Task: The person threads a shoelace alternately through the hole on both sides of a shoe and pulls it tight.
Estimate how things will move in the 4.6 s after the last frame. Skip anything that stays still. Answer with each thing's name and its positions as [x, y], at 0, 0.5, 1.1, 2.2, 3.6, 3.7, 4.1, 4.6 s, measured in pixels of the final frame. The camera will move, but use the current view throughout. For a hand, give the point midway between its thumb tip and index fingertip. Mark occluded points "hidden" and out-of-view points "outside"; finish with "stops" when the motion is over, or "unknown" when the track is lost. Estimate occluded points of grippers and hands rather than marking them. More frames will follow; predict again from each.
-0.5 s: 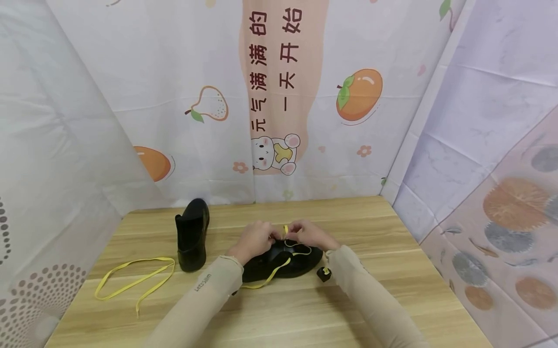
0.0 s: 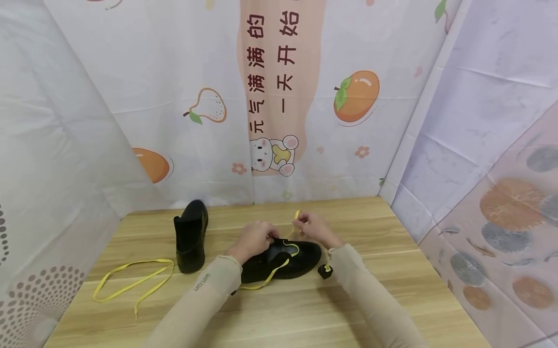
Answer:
left hand: [272, 242] [273, 243] [272, 243] [277, 241] [278, 267] stops
right hand: [292, 227] [283, 242] [293, 229] [295, 210] [298, 208] [298, 208] [296, 214] [298, 217]

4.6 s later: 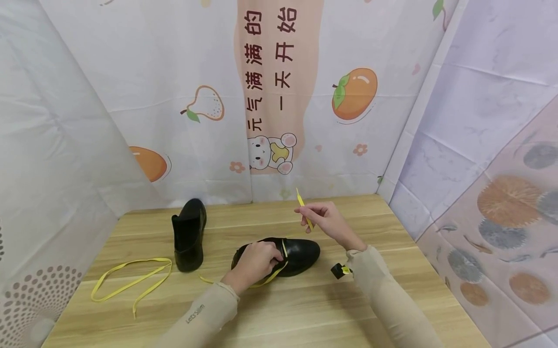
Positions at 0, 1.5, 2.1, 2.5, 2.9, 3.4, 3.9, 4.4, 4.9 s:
left hand: [277, 264] [278, 257] [279, 258] [279, 259] [279, 259] [279, 258] [276, 250] [279, 256] [279, 259]
right hand: [296, 215] [292, 263] [288, 264] [287, 265] [285, 267] [284, 265] stops

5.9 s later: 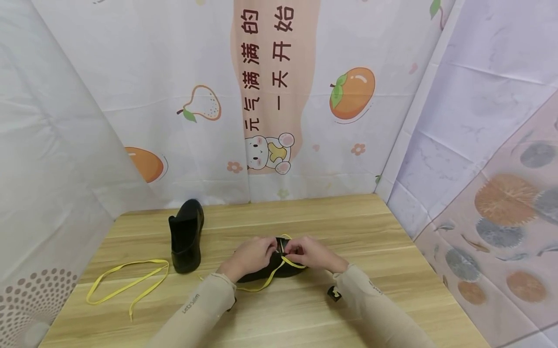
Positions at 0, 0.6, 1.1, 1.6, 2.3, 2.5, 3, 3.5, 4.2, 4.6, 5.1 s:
yellow shoelace: [283, 257] [283, 256] [283, 256] [283, 255] [284, 254] [283, 254] [283, 254] [283, 253] [283, 253] [271, 251] [282, 251]
left hand: [272, 252] [272, 249] [276, 255] [262, 236] [273, 254] [272, 255] [263, 243] [258, 241] [247, 248] stops
right hand: [283, 261] [283, 261] [284, 261] [282, 261] [285, 260] [283, 259] [282, 260] [282, 259] [283, 257] [268, 265] [241, 292]

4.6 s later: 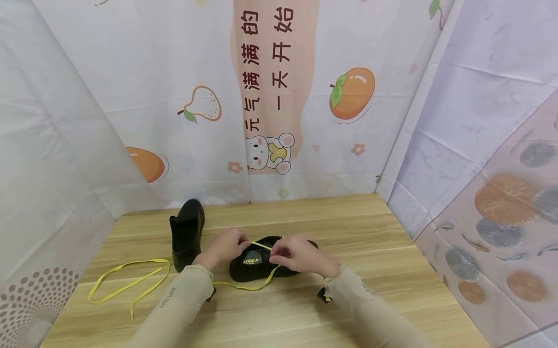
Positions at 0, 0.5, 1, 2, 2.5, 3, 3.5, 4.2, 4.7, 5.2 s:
yellow shoelace: [271, 250] [282, 251] [282, 252] [283, 252] [283, 252] [280, 246] [280, 272] [283, 257] stops
left hand: [245, 248] [245, 247] [245, 247] [245, 246] [245, 247] [246, 247] [245, 247] [249, 246] [265, 243] [270, 243]
right hand: [268, 264] [242, 291] [237, 309] [243, 302] [241, 307] [255, 287] [264, 274] [282, 260] [287, 252] [287, 242]

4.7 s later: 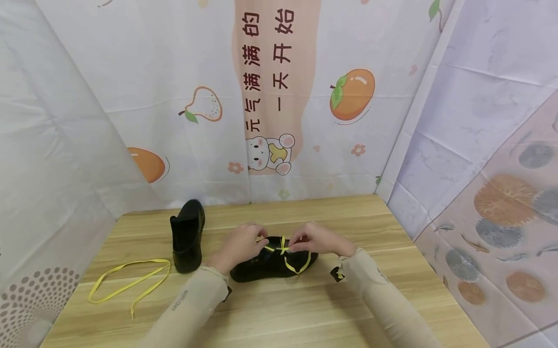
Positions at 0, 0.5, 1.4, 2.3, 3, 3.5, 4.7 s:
right hand: [287, 252] [287, 242] [278, 236] stops

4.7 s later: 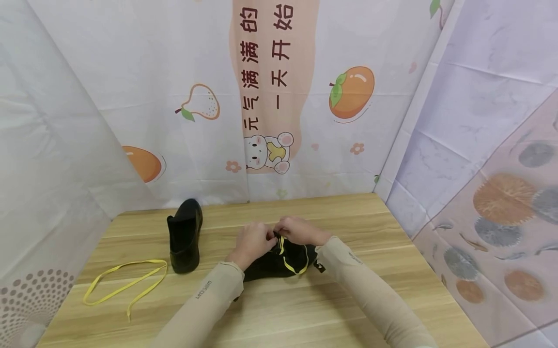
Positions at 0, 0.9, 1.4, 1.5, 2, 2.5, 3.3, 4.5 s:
left hand: [272, 244] [270, 248] [271, 244] [269, 245] [263, 254] stops
right hand: [274, 236] [279, 243] [284, 241] [284, 241] [285, 240] [287, 239] [285, 241] [281, 238]

